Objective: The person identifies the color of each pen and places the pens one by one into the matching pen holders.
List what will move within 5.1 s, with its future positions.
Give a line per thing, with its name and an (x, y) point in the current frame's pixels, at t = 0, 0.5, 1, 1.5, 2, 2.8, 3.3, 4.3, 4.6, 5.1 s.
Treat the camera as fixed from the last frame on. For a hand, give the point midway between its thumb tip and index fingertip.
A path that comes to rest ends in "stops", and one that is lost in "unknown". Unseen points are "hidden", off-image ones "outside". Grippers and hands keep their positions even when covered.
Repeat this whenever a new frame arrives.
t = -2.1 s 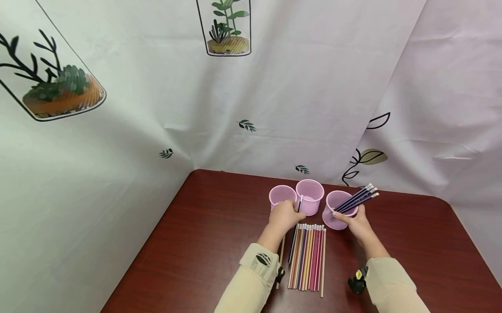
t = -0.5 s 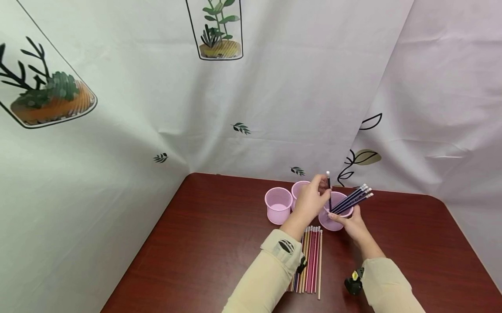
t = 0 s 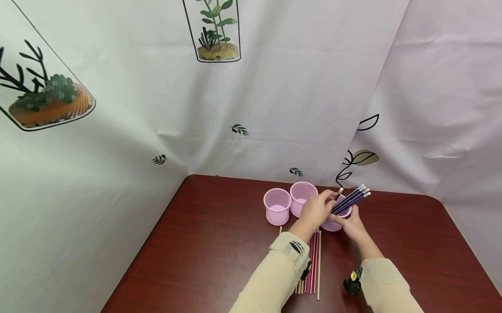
dark blue pencil: (335, 199) (346, 204) (353, 206) stops
dark blue pencil: (297, 261) (297, 261) (297, 261) (297, 261) (295, 260) (296, 256) (300, 241) (323, 185) (323, 196) (334, 205)
left hand: (335, 198) (331, 200) (310, 207) (296, 232) (295, 244) (299, 240) (305, 227) (320, 176) (321, 186) (330, 201)

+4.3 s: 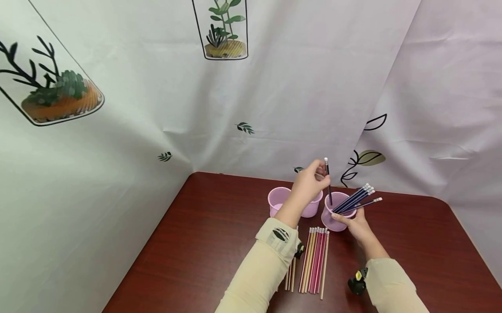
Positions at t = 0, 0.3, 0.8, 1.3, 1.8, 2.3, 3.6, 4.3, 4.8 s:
dark blue pencil: (329, 184) (329, 196) (339, 205) (351, 214) stops
yellow pencil: (325, 264) (325, 264) (325, 264) (325, 264) (325, 264) (325, 264) (326, 266) (328, 263) (326, 248)
left hand: (327, 176) (327, 186) (335, 201) (305, 190) (279, 199) stops
right hand: (342, 208) (342, 208) (342, 209) (341, 210) (340, 210) (344, 232) (331, 251) (332, 246) (328, 228)

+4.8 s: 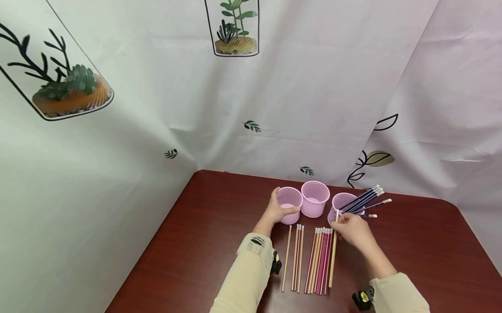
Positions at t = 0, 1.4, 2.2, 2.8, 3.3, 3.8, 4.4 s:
yellow pencil: (334, 249) (323, 199) (325, 191) stops
right hand: (336, 228) (335, 190) (340, 189) (322, 220) (320, 245) (312, 247) (310, 245)

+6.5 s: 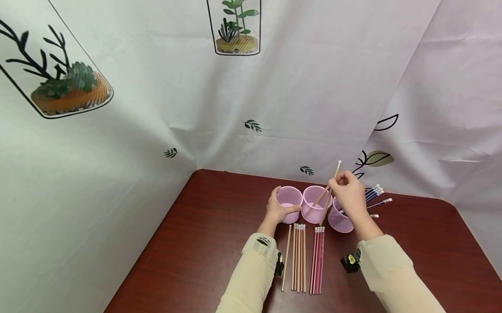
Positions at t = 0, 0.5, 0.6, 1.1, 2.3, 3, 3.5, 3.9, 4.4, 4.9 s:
yellow pencil: (304, 258) (304, 258) (304, 258) (304, 258) (304, 258) (306, 258) (305, 258) (307, 254) (309, 245) (313, 232)
right hand: (334, 183) (338, 180) (338, 183) (332, 192) (313, 221) (307, 246) (305, 245) (307, 240) (310, 231) (315, 218)

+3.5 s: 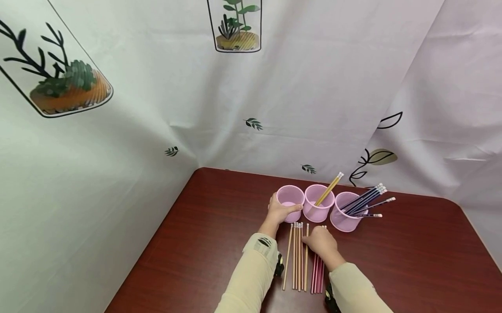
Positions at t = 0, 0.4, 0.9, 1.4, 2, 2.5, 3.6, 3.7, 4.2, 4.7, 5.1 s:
yellow pencil: (307, 257) (308, 254) (310, 244) (314, 231) (320, 214) (325, 201) (341, 175) (341, 176) (332, 189) stops
right hand: (306, 244) (308, 239) (312, 230) (317, 217) (323, 201) (329, 189) (348, 168) (349, 168) (336, 186) (332, 191) (332, 189)

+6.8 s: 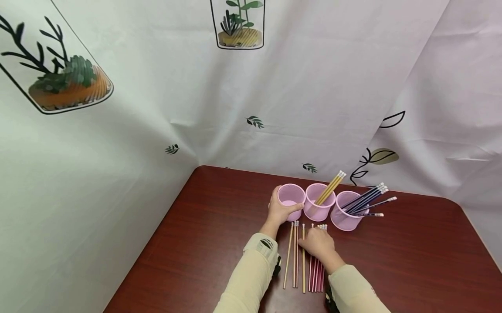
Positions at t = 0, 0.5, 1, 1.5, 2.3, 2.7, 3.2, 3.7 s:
yellow pencil: (304, 258) (304, 253) (306, 245) (310, 232) (318, 212) (325, 192) (337, 178) (333, 186)
right hand: (303, 245) (303, 240) (307, 230) (311, 218) (320, 199) (328, 181) (344, 169) (339, 180)

